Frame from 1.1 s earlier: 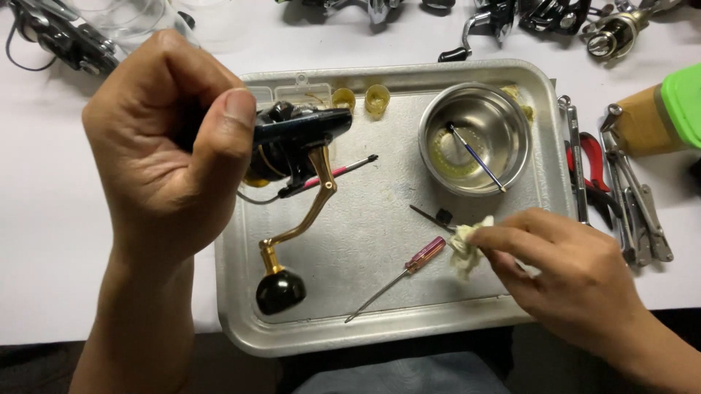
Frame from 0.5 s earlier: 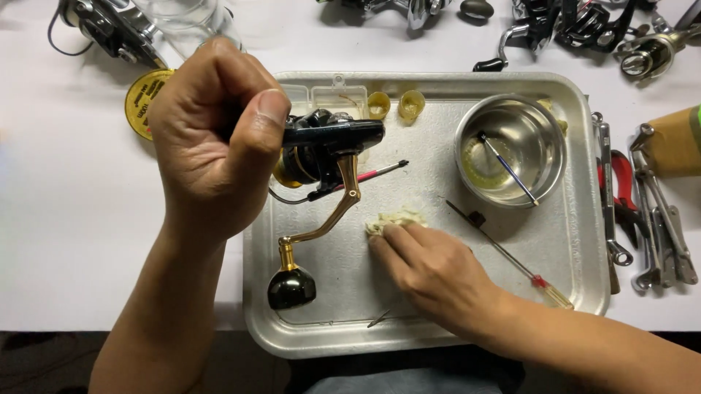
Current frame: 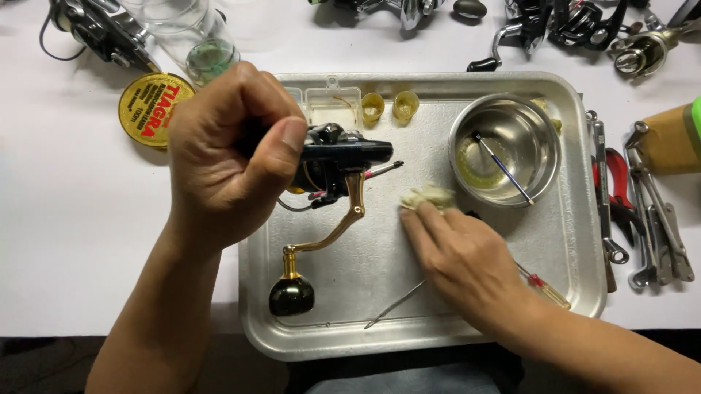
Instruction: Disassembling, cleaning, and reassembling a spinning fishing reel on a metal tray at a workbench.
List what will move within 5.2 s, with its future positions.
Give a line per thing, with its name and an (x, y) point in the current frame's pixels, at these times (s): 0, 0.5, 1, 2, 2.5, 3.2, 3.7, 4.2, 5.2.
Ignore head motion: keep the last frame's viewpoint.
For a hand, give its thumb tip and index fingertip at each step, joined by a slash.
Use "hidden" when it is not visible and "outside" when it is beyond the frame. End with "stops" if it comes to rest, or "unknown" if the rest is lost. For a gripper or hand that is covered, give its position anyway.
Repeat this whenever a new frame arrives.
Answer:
black and gold spinning reel: (326, 161) (379, 218) (396, 218) (403, 240) (417, 228) (410, 228) (430, 175) (446, 135) (430, 152)
crumpled yellow-stained tissue: (427, 199) (480, 242) stops
white tissue wad: hidden (540, 224) (501, 229) (416, 240) (427, 241) (448, 238) (480, 212) (481, 177) (435, 181)
left hand: (294, 120)/(280, 143) (382, 179)/(357, 196) (395, 197)/(370, 212) (406, 175)/(365, 213) (412, 163)/(375, 213) (462, 343)/(392, 345) (453, 333)/(411, 269) (389, 157)/(377, 174) (377, 179)/(365, 194)
right hand: (421, 232)/(405, 205) (554, 233)/(521, 208) (403, 228)/(410, 224) (426, 245)/(419, 230) (428, 264)/(419, 242) (445, 236)/(443, 234) (468, 226)/(487, 212) (477, 201)/(499, 183) (444, 191)/(444, 172)

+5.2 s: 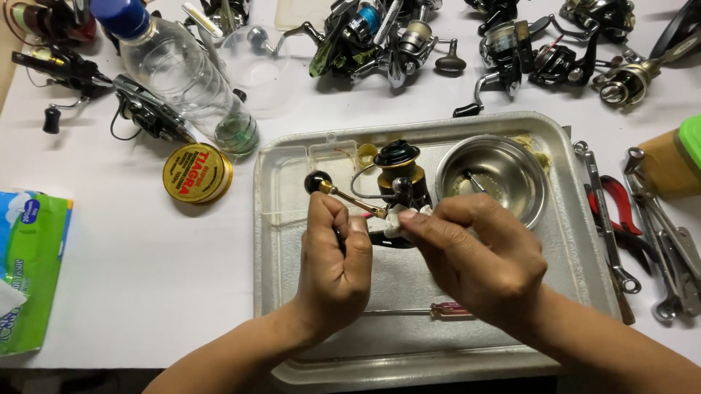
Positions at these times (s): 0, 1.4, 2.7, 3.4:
black and gold spinning reel: (401, 195) (409, 207) (396, 201) (393, 198)
white tissue wad: (399, 221) (391, 324) (432, 235) (436, 229)
left hand: (358, 220)/(348, 234) (372, 287)/(357, 264) (344, 217)/(328, 238) (343, 228)/(328, 249)
right hand: (407, 229)/(406, 213) (376, 271)/(364, 258) (445, 238)/(436, 224) (435, 218)/(441, 219)

